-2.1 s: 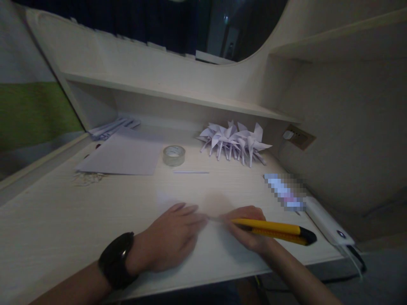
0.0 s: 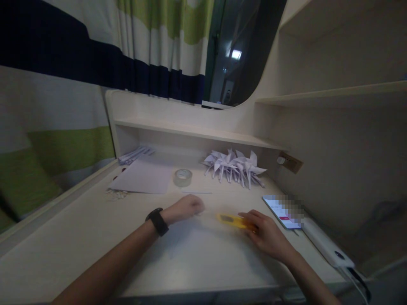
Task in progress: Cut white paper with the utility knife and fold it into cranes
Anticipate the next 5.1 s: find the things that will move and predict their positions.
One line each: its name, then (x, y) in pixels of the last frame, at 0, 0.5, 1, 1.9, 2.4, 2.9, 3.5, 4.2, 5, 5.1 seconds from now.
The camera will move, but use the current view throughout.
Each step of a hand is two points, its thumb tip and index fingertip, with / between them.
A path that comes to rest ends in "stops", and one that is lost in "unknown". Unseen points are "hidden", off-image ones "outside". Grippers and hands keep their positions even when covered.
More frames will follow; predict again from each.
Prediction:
yellow utility knife: (231, 221) (239, 206) (239, 206) (239, 207) (244, 211) stops
square of white paper: (194, 229) (194, 229) (194, 229) (194, 229) (194, 229) (196, 222) (202, 221) (200, 206) (200, 196) (203, 193)
left hand: (204, 209)/(200, 216) (171, 192)/(168, 197) (127, 194)/(127, 198) (133, 193)/(137, 192) (202, 196)/(201, 199) (198, 242)/(203, 222) (192, 233)/(198, 228) (197, 191)/(195, 193) (199, 197)/(194, 190) (203, 200)/(198, 189)
right hand: (245, 229)/(237, 216) (247, 215)/(244, 211) (245, 215)/(248, 211) (246, 215)/(249, 209) (204, 204)/(201, 199) (213, 202)/(210, 203) (213, 202)/(209, 203) (214, 200)/(212, 196) (212, 194)/(210, 199) (210, 193)/(209, 197)

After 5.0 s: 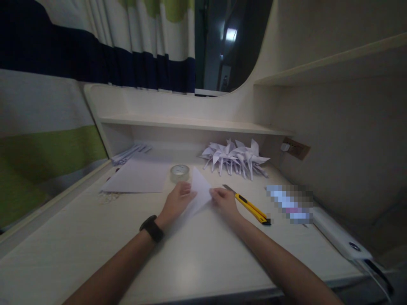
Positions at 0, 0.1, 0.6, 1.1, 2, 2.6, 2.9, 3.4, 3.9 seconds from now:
left hand: (196, 193)/(191, 186) (200, 197)/(195, 185) (203, 206)/(195, 182) (205, 207)/(201, 184) (185, 186)/(184, 183) (194, 193)/(192, 191) (197, 196)/(195, 194) (197, 196)/(196, 197) (198, 197)/(197, 199)
right hand: (210, 189)/(209, 195) (208, 188)/(207, 193) (206, 191)/(206, 195) (207, 191)/(209, 196) (210, 188)/(210, 193) (208, 200)/(203, 198) stops

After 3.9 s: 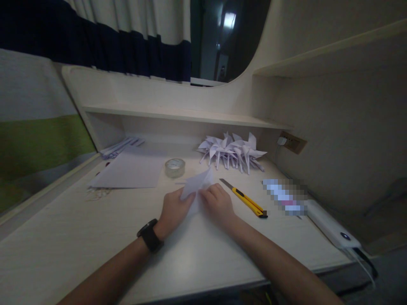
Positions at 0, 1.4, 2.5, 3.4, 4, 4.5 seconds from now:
left hand: (194, 192)/(194, 194) (197, 192)/(198, 192) (195, 193)/(198, 194) (196, 192)/(198, 192) (196, 193)/(197, 195) (198, 194)/(202, 194)

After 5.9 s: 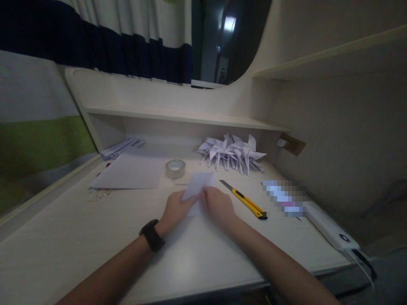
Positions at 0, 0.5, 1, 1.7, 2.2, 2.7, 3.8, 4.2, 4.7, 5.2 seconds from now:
square of white paper: (198, 190) (192, 186) (191, 176) (197, 187) (194, 188) (187, 177) (191, 193) (194, 191) stops
left hand: (198, 194)/(197, 198) (191, 189)/(188, 188) (181, 180)/(184, 178) (196, 190)/(199, 194) (196, 192)/(196, 193) (194, 192)/(193, 190) (181, 184)/(176, 190) (196, 196)/(198, 194) (196, 196)/(196, 204) (195, 195)/(196, 204)
right hand: (203, 194)/(204, 194) (211, 186)/(212, 191) (206, 187)/(207, 189) (202, 191)/(203, 193) (201, 195)/(202, 197) (202, 192)/(203, 194) (204, 193)/(202, 193) (202, 192)/(202, 195) (204, 195)/(201, 192) (204, 196)/(200, 194)

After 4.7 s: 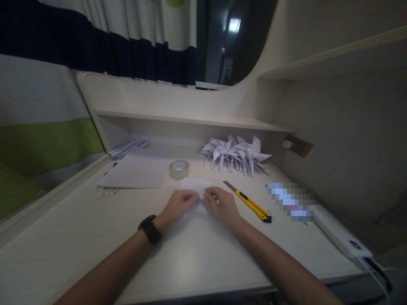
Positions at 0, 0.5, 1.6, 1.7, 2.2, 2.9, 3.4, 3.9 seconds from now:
right hand: (207, 196)/(204, 193) (207, 197)/(203, 194) (204, 202)/(205, 203) (204, 201)/(205, 203) (204, 200)/(204, 197) (203, 205)/(201, 192) (203, 204)/(201, 198) (203, 204)/(203, 201)

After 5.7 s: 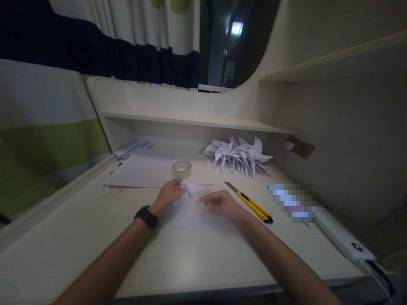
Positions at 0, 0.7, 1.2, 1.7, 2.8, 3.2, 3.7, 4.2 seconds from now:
square of white paper: (193, 208) (190, 207) (191, 207) (195, 217) (193, 217) stops
left hand: (186, 189)/(183, 183) (188, 190)/(187, 190) (181, 187)/(180, 188) (198, 197)/(202, 187) (193, 202)/(197, 203) (193, 206)/(193, 194) (194, 207)/(194, 196) (194, 208)/(194, 197)
right hand: (205, 210)/(201, 203) (205, 207)/(202, 203) (212, 217)/(207, 209) (218, 222)/(211, 215) (205, 205)/(202, 203) (200, 210)/(198, 208) stops

